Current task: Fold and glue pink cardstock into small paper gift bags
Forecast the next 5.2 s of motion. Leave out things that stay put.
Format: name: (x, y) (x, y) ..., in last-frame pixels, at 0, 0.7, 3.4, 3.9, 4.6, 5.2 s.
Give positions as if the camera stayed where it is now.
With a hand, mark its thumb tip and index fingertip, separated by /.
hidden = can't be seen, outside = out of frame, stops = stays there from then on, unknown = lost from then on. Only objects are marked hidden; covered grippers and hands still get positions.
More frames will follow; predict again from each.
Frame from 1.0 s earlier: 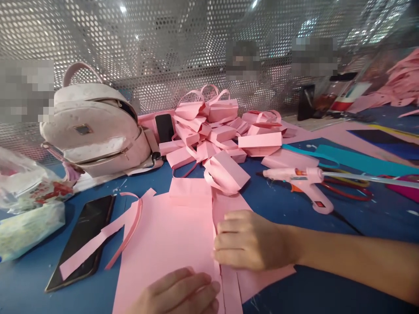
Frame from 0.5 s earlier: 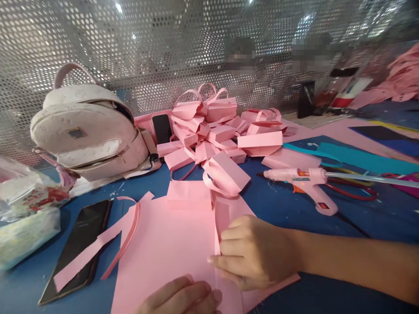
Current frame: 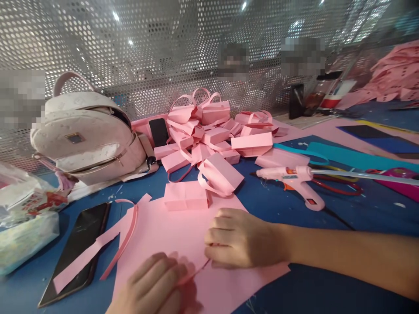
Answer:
long creased pink cardstock strip: (202, 273) (193, 264) (193, 272) (204, 274) (207, 263) (215, 260)
left hand: (189, 282)/(194, 278) (179, 252)/(184, 260) (181, 310)/(198, 286) (191, 308)/(204, 281) (194, 300)/(202, 278) (195, 302)/(203, 280)
right hand: (209, 257)/(215, 251) (200, 244)/(205, 253) (205, 261)/(206, 264) (205, 255)/(207, 261) (228, 258)/(230, 262) (248, 240)/(244, 247)

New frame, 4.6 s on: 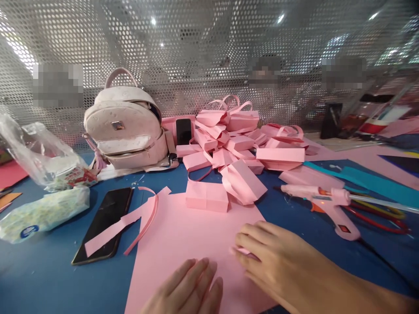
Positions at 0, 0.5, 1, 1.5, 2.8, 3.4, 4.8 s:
long creased pink cardstock strip: (226, 266) (234, 265) (237, 267) (230, 269) (227, 288) (221, 276) (219, 305)
left hand: (214, 297)/(220, 280) (215, 299)/(221, 281) (216, 299)/(219, 282) (200, 298)/(190, 305) (213, 295)/(212, 288) (220, 284)/outside (214, 308)/outside
right hand: (247, 267)/(249, 271) (269, 254)/(265, 260) (261, 242)/(282, 262) (276, 239)/(276, 250) (248, 291)/(243, 275) (238, 250)/(244, 261) (206, 274)/(204, 284)

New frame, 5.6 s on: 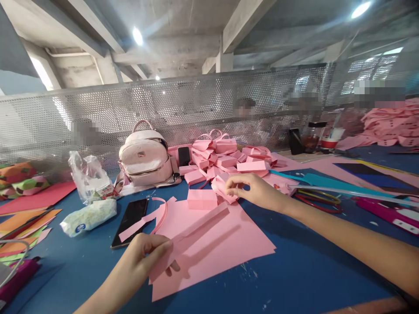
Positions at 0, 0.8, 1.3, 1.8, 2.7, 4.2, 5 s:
long creased pink cardstock strip: (195, 230) (202, 224) (206, 218) (208, 231) (212, 238) (220, 230) (218, 244)
left hand: (178, 239)/(179, 272) (175, 231)/(174, 256) (190, 209)/(198, 213) (194, 205)/(195, 210) (214, 220)/(205, 227) unknown
right hand: (224, 191)/(228, 197) (231, 205)/(238, 211) (225, 233)/(233, 242) (223, 276)/(235, 273) (202, 200)/(207, 205) (205, 215)/(212, 216) (203, 224)/(206, 227)

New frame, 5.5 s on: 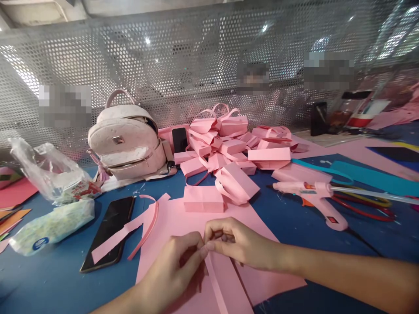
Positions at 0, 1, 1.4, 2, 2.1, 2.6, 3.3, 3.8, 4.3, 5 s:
long creased pink cardstock strip: (226, 283) (222, 274) (221, 273) (219, 271) (220, 269) (221, 260) (185, 230) (168, 259) (209, 290) (212, 289)
left hand: (210, 243)/(201, 266) (208, 237)/(199, 252) (212, 244)/(201, 256) (212, 239)/(199, 252) (212, 237)/(200, 250) (223, 267)/(203, 265) (169, 226)/(163, 226) (171, 205)/(166, 198) (211, 253)/(199, 252) (211, 252)/(199, 262)
right hand: (200, 250)/(211, 251) (202, 240)/(219, 242) (202, 239)/(219, 240) (202, 236)/(218, 236) (202, 234)/(218, 235) (214, 214)/(213, 216) (218, 215)/(221, 223) (243, 292)/(217, 282) (205, 248)/(216, 257) (205, 252)/(218, 263)

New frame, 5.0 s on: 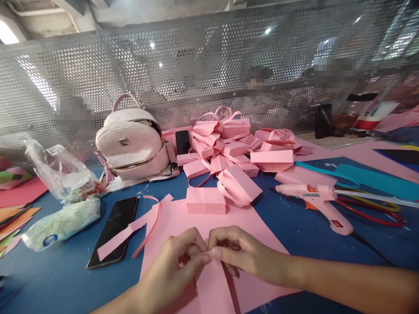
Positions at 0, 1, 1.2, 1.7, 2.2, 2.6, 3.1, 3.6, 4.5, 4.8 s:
long creased pink cardstock strip: (213, 288) (213, 285) (213, 284) (215, 281) (214, 281) (209, 276) (212, 284) (210, 288) (210, 278) (204, 276)
left hand: (213, 252)/(201, 261) (213, 249)/(199, 262) (211, 250)/(200, 264) (215, 249)/(201, 255) (212, 246)/(198, 256) (210, 243)/(196, 250) (211, 250)/(202, 261) (205, 251)/(202, 268) (209, 246)/(204, 254) (211, 245)/(203, 253)
right hand: (207, 251)/(220, 263) (208, 247)/(217, 261) (207, 249)/(217, 262) (206, 241)/(216, 253) (205, 245)/(219, 252) (206, 252)/(218, 251) (209, 249)/(216, 254) (206, 251)/(215, 258) (205, 242)/(219, 243) (205, 246)/(217, 250)

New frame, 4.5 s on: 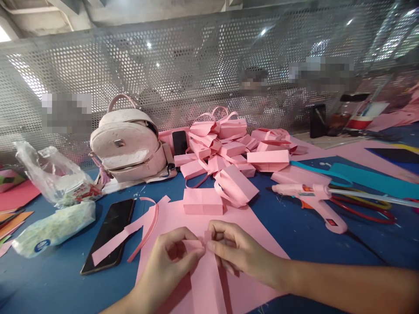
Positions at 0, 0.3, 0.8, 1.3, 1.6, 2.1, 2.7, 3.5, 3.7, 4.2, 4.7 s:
left hand: (206, 248)/(200, 256) (207, 247)/(199, 255) (208, 249)/(205, 251) (208, 248)/(195, 257) (207, 248)/(202, 254) (206, 249)/(200, 255) (206, 250)/(203, 259) (204, 248)/(200, 256) (203, 251)/(200, 259) (205, 254)/(194, 265) (207, 253)/(199, 263)

